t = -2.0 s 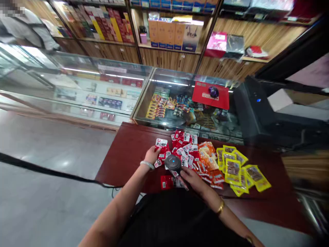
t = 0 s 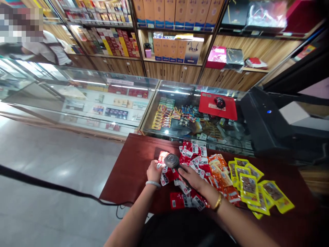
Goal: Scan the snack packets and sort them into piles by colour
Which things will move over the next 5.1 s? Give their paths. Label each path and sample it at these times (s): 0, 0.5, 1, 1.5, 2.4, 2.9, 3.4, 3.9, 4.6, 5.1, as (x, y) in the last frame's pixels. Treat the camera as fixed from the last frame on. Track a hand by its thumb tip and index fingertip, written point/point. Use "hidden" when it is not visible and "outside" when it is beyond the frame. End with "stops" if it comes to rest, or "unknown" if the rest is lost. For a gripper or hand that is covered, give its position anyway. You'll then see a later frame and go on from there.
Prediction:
black handheld barcode scanner: (172, 161) (174, 165) (177, 171) (170, 177) (193, 171) (178, 177) (179, 180) (193, 169) (191, 170) (175, 183)
red and white snack packet: (162, 161) (151, 153) stops
red and white snack packet: (166, 178) (166, 178) (168, 175) (162, 173) (149, 167) stops
red and white snack packet: hidden hidden hidden hidden (186, 159) (171, 161) (150, 160) stops
red and white snack packet: hidden hidden hidden hidden hidden hidden hidden (188, 177) (185, 181) (167, 170)
left hand: (162, 166)/(158, 164) (151, 156)/(144, 154) (169, 180)/(164, 172) (164, 176)/(161, 172) (185, 161)/(179, 158) (166, 163)/(165, 162) (146, 163)/(139, 162) (183, 178)/(179, 171) (187, 182)/(184, 173) (162, 169)/(164, 170)
right hand: (179, 169)/(177, 172) (181, 173)/(179, 175) (184, 179)/(181, 181) (178, 185)/(176, 187) (200, 181)/(195, 184) (186, 185)/(182, 186) (187, 190)/(184, 191) (199, 179)/(197, 183) (197, 180)/(196, 185) (184, 192)/(181, 193)

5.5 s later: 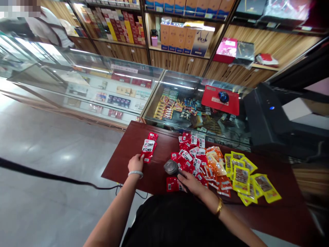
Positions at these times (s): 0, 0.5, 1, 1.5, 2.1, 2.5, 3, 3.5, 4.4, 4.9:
black handheld barcode scanner: (172, 167) (185, 159) (185, 160) (184, 161) (172, 168) (171, 169) (174, 168) (175, 168) (180, 165) (184, 165)
red and white snack packet: (147, 152) (147, 162) (147, 162) (147, 162) (147, 162) hidden hidden hidden hidden hidden
red and white snack packet: hidden (174, 157) (173, 161) (175, 160) (166, 156) (144, 162) (145, 151) (142, 156) stops
red and white snack packet: hidden hidden hidden hidden hidden (165, 166) (165, 166) (167, 165) (157, 147) (152, 149)
left hand: (143, 155)/(142, 157) (170, 157)/(168, 149) (170, 158)/(169, 154) (175, 159)/(173, 157) (162, 155)/(161, 156) (144, 162)/(134, 157) (153, 157)/(148, 147) (165, 166)/(165, 161) (166, 161)/(168, 151) (176, 167)/(173, 162)
right hand: (177, 175)/(175, 176) (190, 168)/(187, 171) (189, 169)/(187, 172) (189, 169)/(188, 172) (178, 174)/(176, 177) (177, 176)/(174, 178) (181, 175)/(179, 178) (181, 175)/(179, 178) (186, 173)/(182, 175) (191, 174)/(187, 178)

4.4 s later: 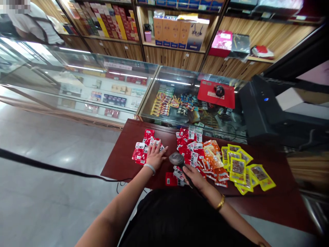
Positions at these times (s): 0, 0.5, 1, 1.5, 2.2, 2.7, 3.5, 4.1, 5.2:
black handheld barcode scanner: (177, 159) (181, 160) (196, 158) (179, 161) (191, 159) (191, 157) (177, 164) (180, 165) (183, 162)
red and white snack packet: hidden (177, 172) (177, 170) (168, 161) (152, 149) stops
red and white snack packet: hidden hidden hidden hidden (183, 168) (182, 165) (169, 145) (161, 132) (161, 132)
left hand: (164, 156)/(165, 147) (174, 162)/(171, 158) (177, 162)/(174, 165) (165, 158)/(164, 161) (180, 164)/(176, 162) (181, 163)/(176, 160) unknown
right hand: (183, 166)/(180, 169) (188, 168)/(185, 171) (202, 166)/(201, 172) (185, 169)/(181, 171) (197, 168)/(195, 173) (196, 165)/(195, 171) (184, 171)/(181, 174) (187, 173)/(185, 176) (190, 171)/(186, 172)

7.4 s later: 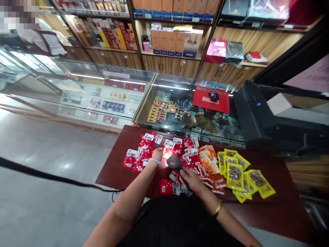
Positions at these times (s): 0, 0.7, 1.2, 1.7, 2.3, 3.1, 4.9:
black handheld barcode scanner: (174, 163) (177, 164) (177, 164) (171, 163) (181, 164) (176, 162) (178, 164)
red and white snack packet: (168, 149) (147, 140) (147, 140) (147, 140) (147, 140) hidden hidden
red and white snack packet: hidden (170, 156) (169, 156) (163, 153) (157, 140) (157, 140) hidden
red and white snack packet: (177, 145) (177, 145) (177, 145) (177, 145) (177, 144) (166, 148) (145, 144)
red and white snack packet: hidden hidden hidden (189, 143) (189, 143) (189, 143) (170, 150)
left hand: (164, 149)/(165, 153) (168, 153)/(165, 149) (168, 159)/(166, 154) (160, 155)/(157, 149) (179, 146)/(171, 143) (163, 152)/(163, 151) (165, 152)/(164, 153)
right hand: (181, 171)/(177, 172) (183, 172)/(180, 174) (183, 173)/(180, 174) (178, 173)/(175, 174) (187, 174)/(184, 176) (182, 170)/(177, 170) (184, 173)/(179, 174)

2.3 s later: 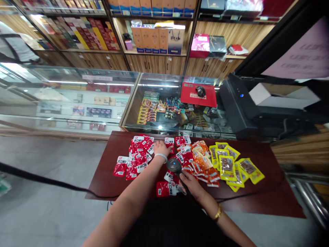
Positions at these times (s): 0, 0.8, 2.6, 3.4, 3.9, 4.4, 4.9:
black handheld barcode scanner: (174, 165) (168, 163) (170, 165) (185, 160) (172, 169) (169, 169) (170, 164)
red and white snack packet: (169, 145) (159, 150) (136, 149) (136, 149) (136, 149) hidden hidden
red and white snack packet: (180, 141) (180, 141) (161, 152) (150, 153) (150, 153) (150, 153) hidden
red and white snack packet: hidden hidden hidden (175, 164) (169, 160) (162, 155) (155, 157)
left hand: (171, 146)/(163, 143) (156, 155)/(156, 154) (157, 154)/(157, 155) (173, 164)/(170, 161) (164, 161)/(165, 164) (157, 156)/(157, 156) (147, 156)/(143, 150)
right hand: (179, 174)/(178, 177) (174, 172)/(170, 171) (177, 174)/(173, 175) (190, 170)/(188, 173) (179, 178)/(175, 177) (175, 177)/(172, 177) (176, 173)/(174, 175)

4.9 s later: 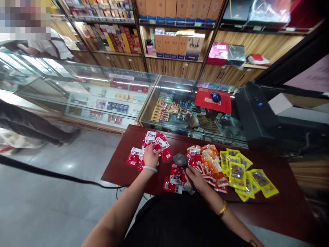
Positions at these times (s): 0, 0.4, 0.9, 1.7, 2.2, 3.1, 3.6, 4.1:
black handheld barcode scanner: (181, 160) (189, 160) (177, 167) (185, 164) (183, 165) (176, 170) (199, 167) (193, 166)
red and white snack packet: (175, 171) (178, 172) (167, 166) (153, 158) (153, 158) hidden hidden hidden
red and white snack packet: (171, 185) (171, 185) (171, 185) (174, 186) (167, 169) (153, 151) stops
left hand: (159, 150)/(156, 144) (178, 174)/(175, 164) unknown
right hand: (187, 168)/(184, 171) (194, 169)/(193, 173) (184, 175)/(180, 174) (190, 173)/(190, 177) (189, 174)/(187, 175) (183, 180)/(180, 177) (204, 177)/(200, 178) (199, 175)/(194, 174)

